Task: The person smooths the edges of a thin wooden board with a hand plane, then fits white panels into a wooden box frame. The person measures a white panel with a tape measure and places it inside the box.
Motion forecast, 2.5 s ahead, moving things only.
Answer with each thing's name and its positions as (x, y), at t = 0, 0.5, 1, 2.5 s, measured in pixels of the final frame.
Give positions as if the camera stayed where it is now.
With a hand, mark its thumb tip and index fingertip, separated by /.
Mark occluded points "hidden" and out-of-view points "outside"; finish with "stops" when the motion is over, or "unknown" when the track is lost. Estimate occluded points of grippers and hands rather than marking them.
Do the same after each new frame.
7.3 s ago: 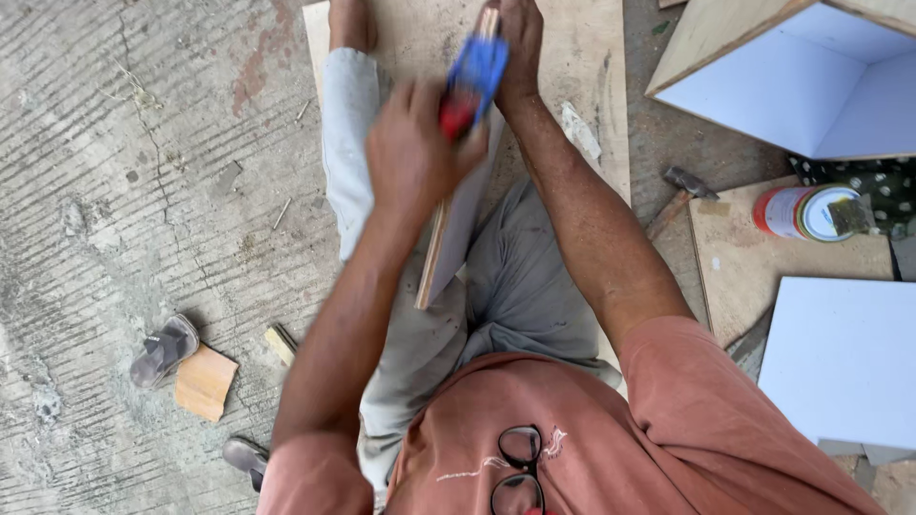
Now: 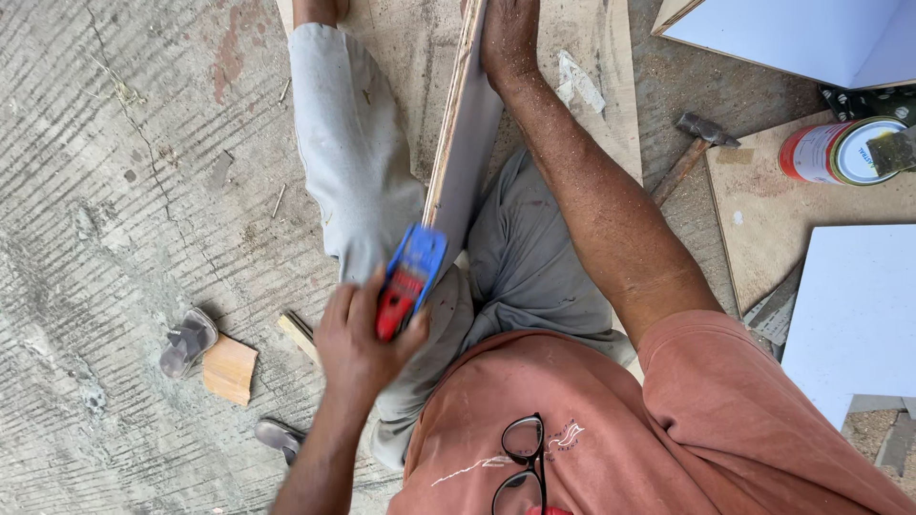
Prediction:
blue and red hand plane: (409, 279) (408, 302) (427, 212) (341, 264)
white-faced plywood board: hidden hidden (464, 94) (493, 135)
left hand: (425, 303)/(382, 259) (423, 319)/(380, 276) (435, 247)/(395, 204) (346, 272)/(326, 243)

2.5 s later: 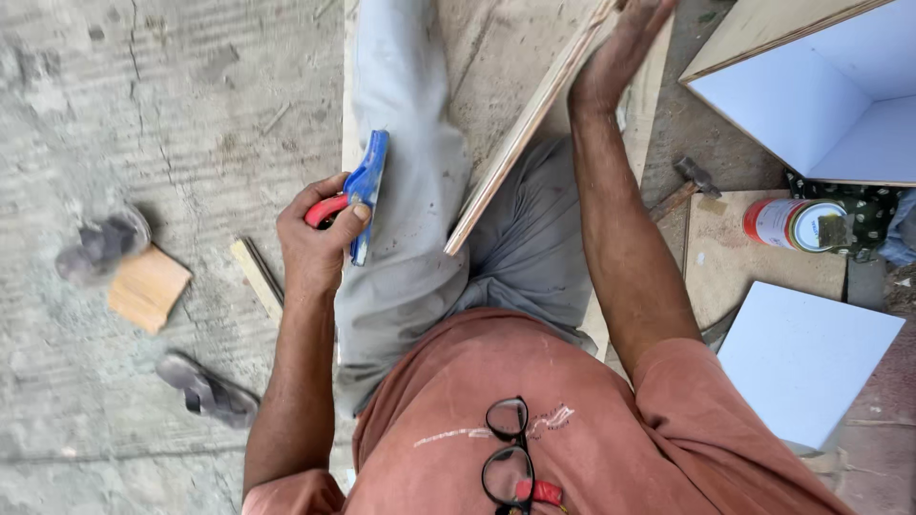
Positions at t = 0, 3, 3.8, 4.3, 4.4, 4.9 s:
blue and red hand plane: (359, 197) (561, 24) outside outside outside (298, 186)
white-faced plywood board: (532, 126) (478, 160) (484, 143) (490, 128) (496, 124) (542, 137)
left hand: (367, 206)/(346, 174) (540, 82)/(524, 22) (540, 31)/outside outside outside (316, 185)/(288, 186)
right hand: (654, 9)/outside outside outside outside outside (615, 52)/(659, 1)

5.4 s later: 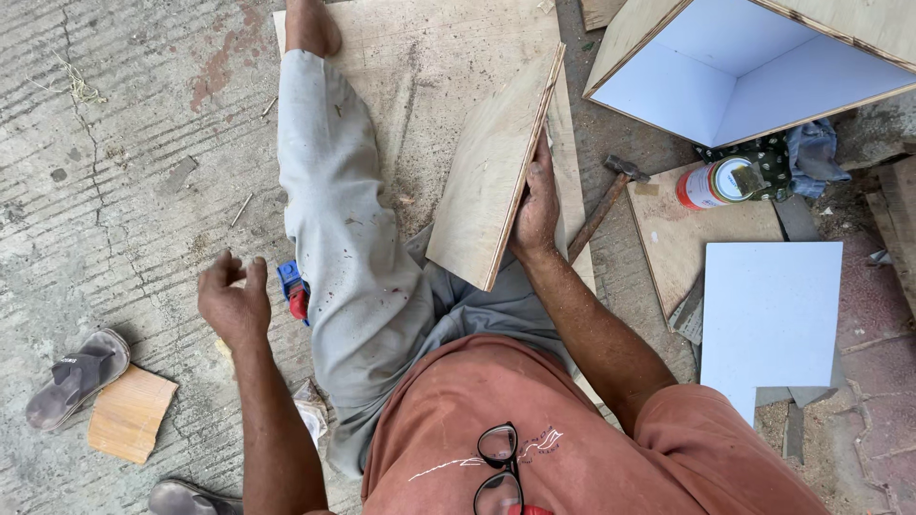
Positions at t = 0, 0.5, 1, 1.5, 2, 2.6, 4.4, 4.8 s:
white-faced plywood board: (494, 172) (452, 141) (411, 179) (420, 229) (412, 123) (446, 123) (453, 167) (453, 167)
plywood box with white lining: (744, 64) (744, 64) (744, 64) (744, 64) (744, 64) (744, 64) hidden (517, 39)
left hand: (267, 261)/(238, 254) (437, 231)/(425, 209) (384, 270)/(380, 264) (388, 307)/(383, 292) (368, 169)/(343, 154) (413, 161)/(376, 135) (408, 206)/(390, 201) (411, 205)/(392, 193)
right hand: (535, 168)/(535, 125) (473, 61)/(489, 18) (456, 85)/(459, 64) (479, 131)/(486, 116) (485, 74)/(493, 44) (536, 111)/(551, 84) unknown

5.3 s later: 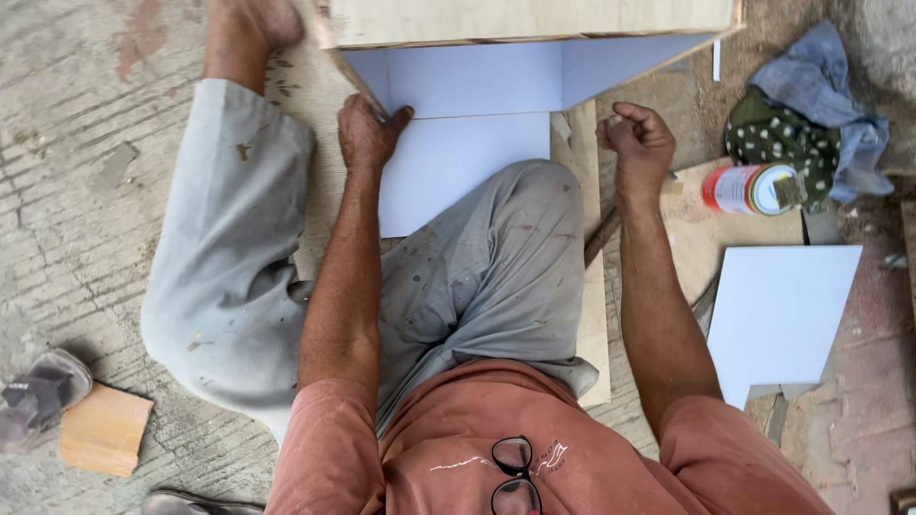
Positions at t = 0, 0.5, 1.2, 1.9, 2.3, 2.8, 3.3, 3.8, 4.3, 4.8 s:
plywood box with white lining: (522, 43) (441, 78) (456, 84) (348, 28) (344, 16) (325, 10) (323, 18) (326, 22) (330, 32) (319, 49)
left hand: (411, 106)/(371, 93) (378, 103)/(368, 111) (370, 101)/(364, 108) (360, 97)/(351, 91) (313, 99)/(333, 93) (349, 109)/(338, 109) (351, 116)/(334, 114) (350, 116)/(336, 117) (336, 122)/(337, 121) (352, 144)/(336, 121)
right hand: (603, 110)/(609, 94) (535, 115)/(541, 111) (531, 97)/(538, 101) (522, 117)/(540, 98) (512, 124)/(533, 98) (506, 126)/(528, 103) (509, 125)/(529, 102) (512, 122)/(530, 100) (517, 131)/(529, 112) (517, 136)/(528, 114)

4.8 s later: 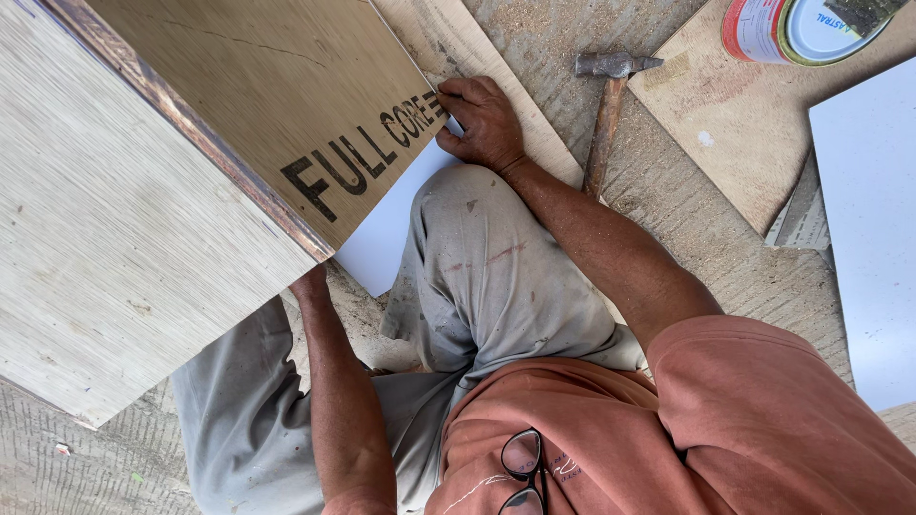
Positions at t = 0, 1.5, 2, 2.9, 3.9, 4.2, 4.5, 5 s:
plywood box with white lining: (208, 172) (217, 173) (368, 53) outside outside outside outside outside
left hand: (307, 211)/(282, 199) (296, 216)/(287, 205) (332, 216)/(307, 194) (357, 157)/(343, 148) (228, 119)/(198, 82) (243, 118)/(217, 97) (250, 115)/(232, 92) (268, 136)/(250, 117)
right hand: (427, 115)/(422, 83) (436, 115)/(433, 75) (424, 81)/(431, 41) (480, 17)/outside outside outside outside outside

